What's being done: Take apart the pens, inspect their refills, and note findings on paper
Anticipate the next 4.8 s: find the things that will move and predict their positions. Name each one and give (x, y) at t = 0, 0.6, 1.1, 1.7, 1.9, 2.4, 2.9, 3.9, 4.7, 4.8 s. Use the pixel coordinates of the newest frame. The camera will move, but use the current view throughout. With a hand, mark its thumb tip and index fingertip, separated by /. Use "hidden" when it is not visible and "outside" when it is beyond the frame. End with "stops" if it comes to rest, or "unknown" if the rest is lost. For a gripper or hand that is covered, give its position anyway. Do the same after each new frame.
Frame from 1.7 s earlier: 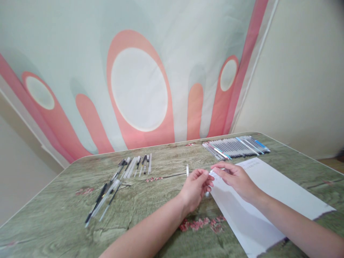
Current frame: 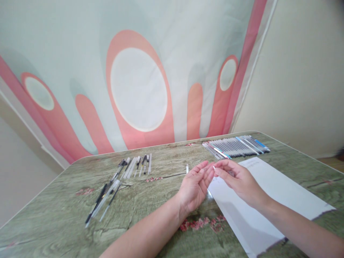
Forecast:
small white pen tip: (214, 168) (209, 172) (210, 172) (210, 173) (210, 173) (209, 171) (204, 168) (205, 168) (209, 168) (209, 168)
right hand: (219, 171)/(216, 167) (214, 177)/(208, 172) (214, 177)/(211, 175) (215, 180)/(213, 179) (215, 179)/(213, 179) (213, 176)/(214, 177) (209, 172)/(211, 170) (213, 174)/(210, 172) (216, 174)/(214, 173) (216, 174)/(214, 173)

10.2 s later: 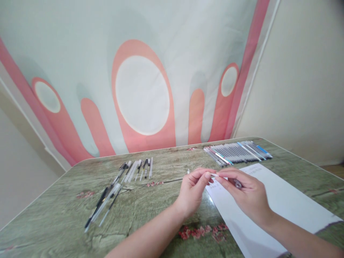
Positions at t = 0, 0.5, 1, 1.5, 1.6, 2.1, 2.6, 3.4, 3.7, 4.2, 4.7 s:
small white pen tip: (213, 175) (208, 178) (180, 184) (178, 185) (179, 185) (186, 188) (184, 188) (184, 184) (180, 185) (180, 185) (183, 184)
left hand: (209, 175)/(216, 173) (207, 178)/(210, 178) (178, 185)/(181, 185) (174, 184)/(180, 187) (176, 185)/(182, 188) (183, 189)/(192, 194) (183, 189)/(190, 193) (187, 191)/(186, 181) (184, 190)/(181, 182) (183, 188)/(181, 184) (181, 186)/(181, 182)
right hand: (220, 181)/(219, 178) (214, 181)/(209, 177) (199, 189)/(195, 188) (187, 189)/(184, 189) (187, 189)/(185, 186) (193, 192)/(187, 188) (193, 193)/(187, 188) (194, 186)/(190, 184) (197, 181)/(192, 177) (199, 178)/(197, 176) (192, 186)/(189, 182)

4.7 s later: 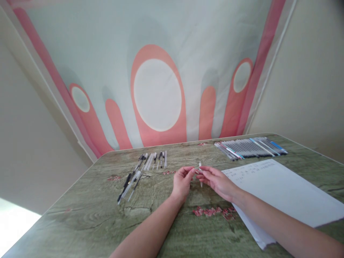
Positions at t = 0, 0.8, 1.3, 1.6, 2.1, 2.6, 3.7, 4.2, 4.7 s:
clear pen barrel with white grip: (200, 168) (200, 168) (200, 168) (200, 168) (200, 168) (200, 168) (200, 171) (205, 151) (204, 157)
white pen refill: hidden hidden hidden hidden hidden hidden (205, 181) (203, 164) (190, 224)
right hand: (204, 172)/(201, 169) (204, 172)/(201, 174) (205, 170)/(202, 173) (205, 170)/(203, 174) (203, 173)/(198, 171) (203, 174)/(199, 170) (200, 172)/(201, 163) (205, 152)/(204, 154) (203, 156)/(204, 159)

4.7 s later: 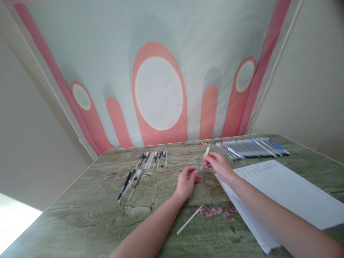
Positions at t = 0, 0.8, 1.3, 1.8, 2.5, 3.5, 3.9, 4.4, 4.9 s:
clear pen barrel with white grip: (205, 156) hidden hidden hidden (206, 209) (230, 165) (230, 165) (226, 169) (225, 172)
white pen refill: (190, 220) (190, 220) (190, 220) (190, 220) (191, 222) (208, 168) (208, 168) (207, 172) (203, 172)

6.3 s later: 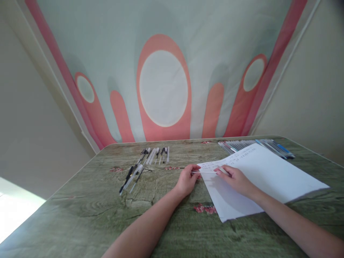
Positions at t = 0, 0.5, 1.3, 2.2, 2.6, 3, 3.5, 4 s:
clear pen barrel with white grip: (224, 171) (226, 171) (208, 212) (252, 211) (272, 211) (280, 173) (234, 153) (235, 153)
white pen refill: (205, 173) (202, 168) (207, 171) (209, 170) (221, 175) (221, 176) (214, 171) (206, 164)
white sheet of paper with notes: (255, 179) (249, 182) (259, 180) (245, 190) (269, 215) (262, 208) (266, 206) (266, 206)
left hand: (200, 174)/(200, 169) (196, 171)/(196, 166) (203, 174)/(202, 169) (204, 174)/(203, 169) (215, 179)/(213, 174) (216, 180)/(214, 175) (209, 175)/(205, 170) (201, 170)/(199, 166)
right hand: (219, 172)/(220, 176) (219, 174)/(228, 178) (209, 211)/(209, 210) (248, 190)/(246, 192) (275, 216)/(277, 218) (278, 184)/(281, 188) (224, 154)/(221, 156) (223, 156)/(222, 157)

